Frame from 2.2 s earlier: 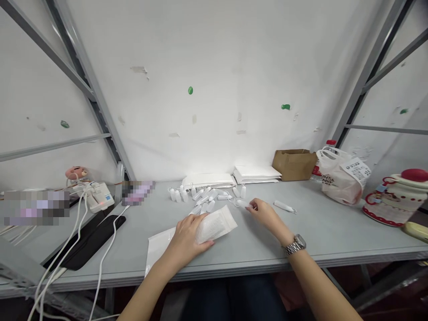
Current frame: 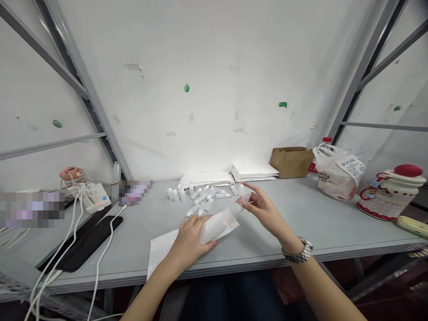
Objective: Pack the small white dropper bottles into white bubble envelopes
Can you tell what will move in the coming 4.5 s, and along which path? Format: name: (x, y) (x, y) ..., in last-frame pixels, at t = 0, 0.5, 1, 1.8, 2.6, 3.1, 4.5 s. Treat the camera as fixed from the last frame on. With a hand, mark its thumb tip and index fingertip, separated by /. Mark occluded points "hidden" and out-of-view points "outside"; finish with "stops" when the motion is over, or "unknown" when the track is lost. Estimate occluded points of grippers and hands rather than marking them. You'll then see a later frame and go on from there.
white bubble envelope: (193, 239) (192, 238) (192, 238) (187, 241) (217, 210) (206, 242) (212, 273)
small white dropper bottle: (245, 198) (229, 210) (225, 212) hidden hidden hidden hidden
left hand: (214, 241)/(213, 217) (214, 236)/(211, 214) (214, 234)/(211, 213) (211, 230)/(210, 214) (205, 226)/(191, 196) (209, 219)/(206, 213) (218, 232)/(219, 230)
right hand: (241, 201)/(240, 185) (231, 207)/(227, 199) (227, 212)/(223, 205) (226, 217)/(218, 216) (208, 234)/(204, 215) (210, 244)/(202, 236) (226, 227)/(215, 218)

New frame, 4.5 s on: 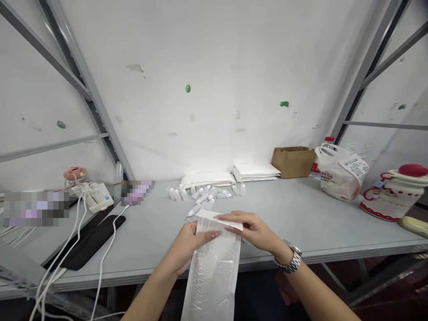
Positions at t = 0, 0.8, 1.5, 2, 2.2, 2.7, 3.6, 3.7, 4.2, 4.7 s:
white bubble envelope: (214, 272) (291, 162) (256, 165) stops
white bubble envelope: (207, 177) (207, 177) (207, 177) (207, 177) (202, 176) (202, 189) (202, 239) (208, 247) (217, 263) (212, 265)
small white dropper bottle: (235, 190) (235, 190) (235, 190) (235, 190) (235, 190) (235, 190) (235, 190) (235, 190) (235, 185) (217, 200)
left hand: (220, 232)/(221, 229) (191, 207)/(195, 202) (185, 204)/(189, 201) (177, 203)/(182, 200) (176, 202)/(182, 199) (177, 203)/(184, 200) (198, 213)/(198, 211) (203, 216)/(204, 216) (216, 225)/(218, 223) (217, 228)/(217, 231)
right hand: (227, 226)/(216, 218) (309, 154)/(304, 169) (241, 172)/(244, 169) (221, 179)/(222, 176) (219, 182)/(218, 176) unknown

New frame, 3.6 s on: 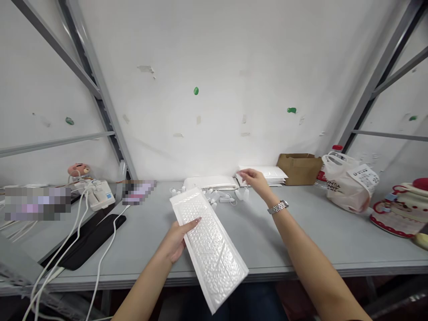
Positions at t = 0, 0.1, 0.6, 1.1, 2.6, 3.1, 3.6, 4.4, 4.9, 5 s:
white bubble envelope: (209, 247) (215, 257) (225, 276) (220, 278) (206, 275) (201, 275) (203, 277) (208, 280) stops
small white dropper bottle: (238, 194) (238, 194) (240, 190) (222, 204) hidden hidden hidden hidden hidden hidden
small white dropper bottle: (246, 194) (246, 194) (246, 194) (246, 194) (246, 194) (241, 193) (226, 204) (218, 213) hidden hidden
left hand: (201, 217)/(201, 215) (206, 221)/(207, 221) (219, 232)/(221, 229) (221, 234)/(220, 237) (203, 214)/(207, 226) (199, 214)/(203, 222) (204, 217)/(208, 227) (210, 219)/(211, 231) stops
right hand: (238, 177)/(236, 181) (244, 176)/(244, 179) (241, 181)/(240, 187) (221, 196)/(221, 200) (218, 197)/(219, 207) (240, 194)/(242, 194) (228, 202)/(226, 201) (215, 207)/(211, 211) (212, 210)/(221, 219) (212, 212)/(222, 221)

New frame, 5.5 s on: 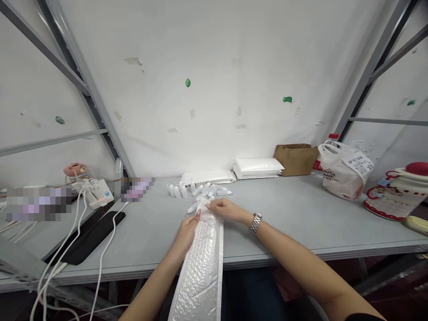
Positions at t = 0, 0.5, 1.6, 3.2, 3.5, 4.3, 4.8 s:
white bubble envelope: (201, 267) (201, 263) (199, 265) (194, 269) stops
small white dropper bottle: (224, 192) (222, 193) (211, 201) hidden hidden hidden hidden
left hand: (204, 210)/(207, 221) (202, 209)/(207, 218) (204, 210)/(207, 220) (198, 206)/(202, 213) (144, 205)/(122, 201) (134, 209)/(106, 210) (134, 210)/(106, 210)
right hand: (208, 202)/(213, 212) (223, 197)/(220, 197) (210, 199)/(212, 198) (205, 226)/(217, 223) stops

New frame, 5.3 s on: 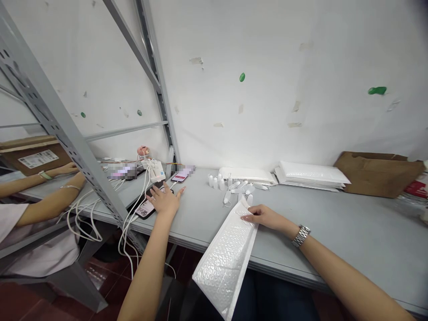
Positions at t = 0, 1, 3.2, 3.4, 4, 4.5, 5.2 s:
white bubble envelope: (227, 257) (240, 219) hidden (244, 222) (249, 248) (254, 261) (248, 246)
left hand: (183, 187)/(163, 182) (235, 198)/(239, 203) (183, 187)/(169, 182) (202, 184)/(196, 177) (255, 224)/(257, 222) (260, 224)/(260, 224) (262, 226)/(257, 211)
right hand: (243, 218)/(254, 223) (254, 193)/(259, 205) unknown

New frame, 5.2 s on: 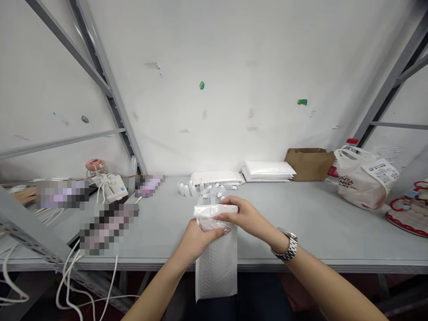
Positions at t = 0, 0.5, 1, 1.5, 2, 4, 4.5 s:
white bubble envelope: (269, 168) (269, 168) (269, 168) (269, 168) (269, 168) (271, 156) (265, 158)
white bubble envelope: (217, 251) (204, 233) (204, 234) (209, 238) (206, 231) hidden hidden
left hand: (229, 228)/(224, 214) (193, 199)/(203, 202) (205, 212)/(203, 205) (196, 202)/(213, 208) (213, 214)/(213, 205) unknown
right hand: (217, 214)/(217, 209) (209, 228)/(220, 238) (217, 213)/(225, 220) (213, 215)/(224, 227) (223, 203)/(227, 212) (252, 168)/(250, 163) (234, 179)/(231, 178)

